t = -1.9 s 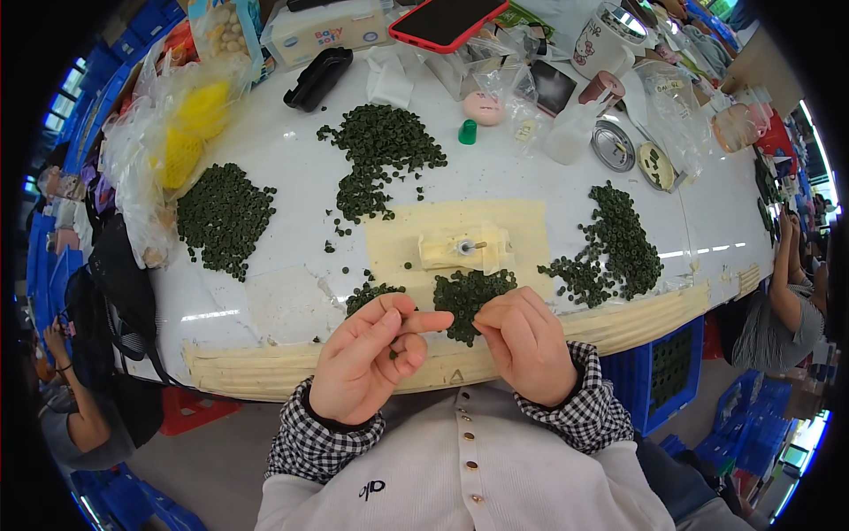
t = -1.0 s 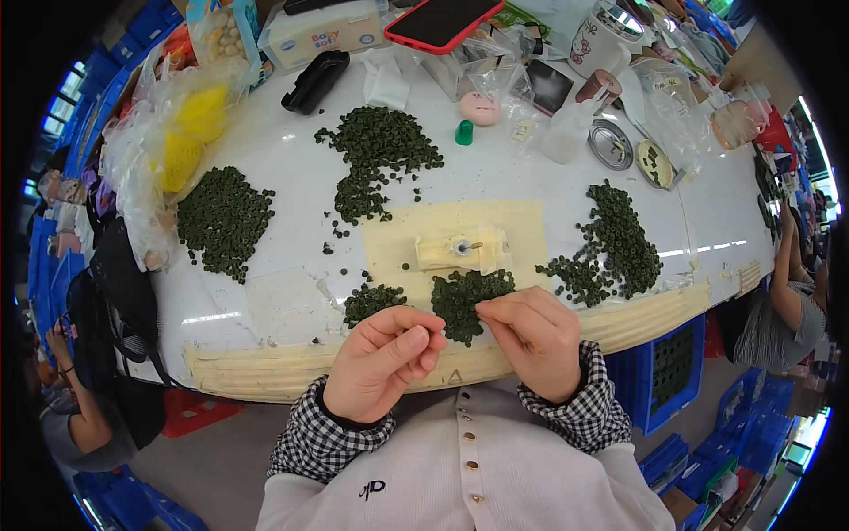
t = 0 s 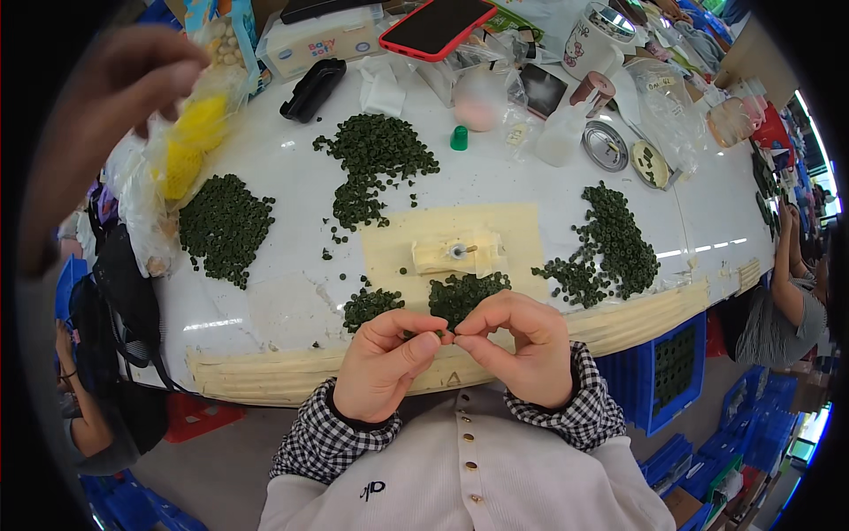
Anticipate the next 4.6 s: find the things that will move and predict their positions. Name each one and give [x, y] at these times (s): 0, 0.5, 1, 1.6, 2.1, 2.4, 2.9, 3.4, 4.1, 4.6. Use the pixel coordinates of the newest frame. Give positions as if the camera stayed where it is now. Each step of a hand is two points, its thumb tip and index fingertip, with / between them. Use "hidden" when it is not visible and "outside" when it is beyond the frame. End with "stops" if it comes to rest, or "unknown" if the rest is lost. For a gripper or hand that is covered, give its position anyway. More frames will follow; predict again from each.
small dark green plastic cap: [439, 333] [457, 333] [454, 335] [458, 340] [461, 344] [463, 346] [464, 350] hidden hidden hidden
left hand: [424, 341]/[433, 323] [442, 339]/[451, 322] [439, 336]/[453, 325] [453, 348]/[462, 344] [452, 350]/[458, 346] [452, 348]/[459, 344] [452, 355]/[454, 349] [352, 324]/[346, 322] [421, 308]/[453, 308] [456, 323]/[484, 321]
right hand: [470, 339]/[463, 327] [475, 335]/[472, 325] [470, 349]/[471, 335] [478, 353]/[477, 335] [478, 352]/[475, 337] [476, 350]/[472, 335] [476, 352]/[472, 339] [504, 336]/[511, 328] [516, 319]/[522, 311] [509, 330]/[507, 316]

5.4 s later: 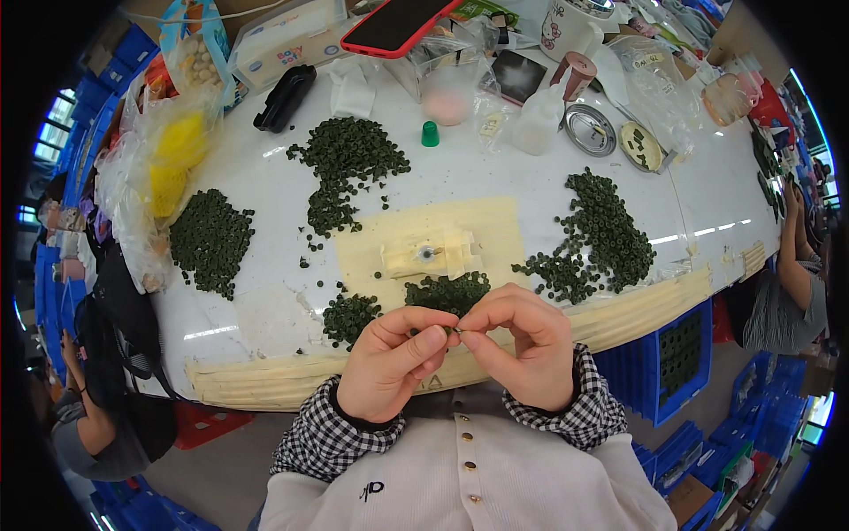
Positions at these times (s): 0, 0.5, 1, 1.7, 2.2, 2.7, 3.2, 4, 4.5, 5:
small dark green plastic cap: [448, 331] [451, 333] [447, 331] hidden hidden [448, 356] hidden hidden hidden hidden
left hand: [430, 332]/[448, 316] [431, 330]/[450, 321] [436, 332]/[446, 319] [444, 355]/[452, 347] [442, 355]/[448, 349] [437, 362]/[438, 356] [344, 330]/[341, 322] [365, 318]/[392, 321] [413, 326]/[435, 313] [422, 335]/[437, 318]
right hand: [471, 338]/[469, 325] [468, 335]/[465, 321] [461, 337]/[463, 327] [464, 359]/[464, 344] [466, 355]/[461, 340] [461, 355]/[453, 342] [483, 333]/[486, 324] [480, 325]/[473, 316] [467, 335]/[466, 325] [461, 336]/[459, 322]

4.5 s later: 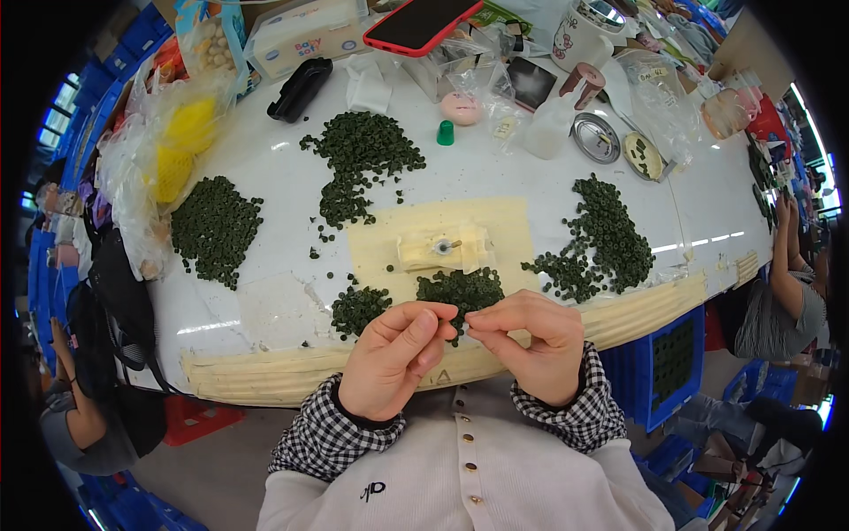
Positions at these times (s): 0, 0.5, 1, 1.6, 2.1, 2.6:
left hand: [426, 319]/[448, 307] [436, 328]/[450, 312] [444, 342]/[449, 315] [442, 335]/[441, 317] [437, 331]/[436, 313] [445, 342]/[453, 321]
right hand: [480, 329]/[480, 319] [474, 330]/[473, 316] [475, 328]/[470, 315] [469, 332]/[459, 315] [474, 331]/[454, 311] [470, 343]/[466, 326]

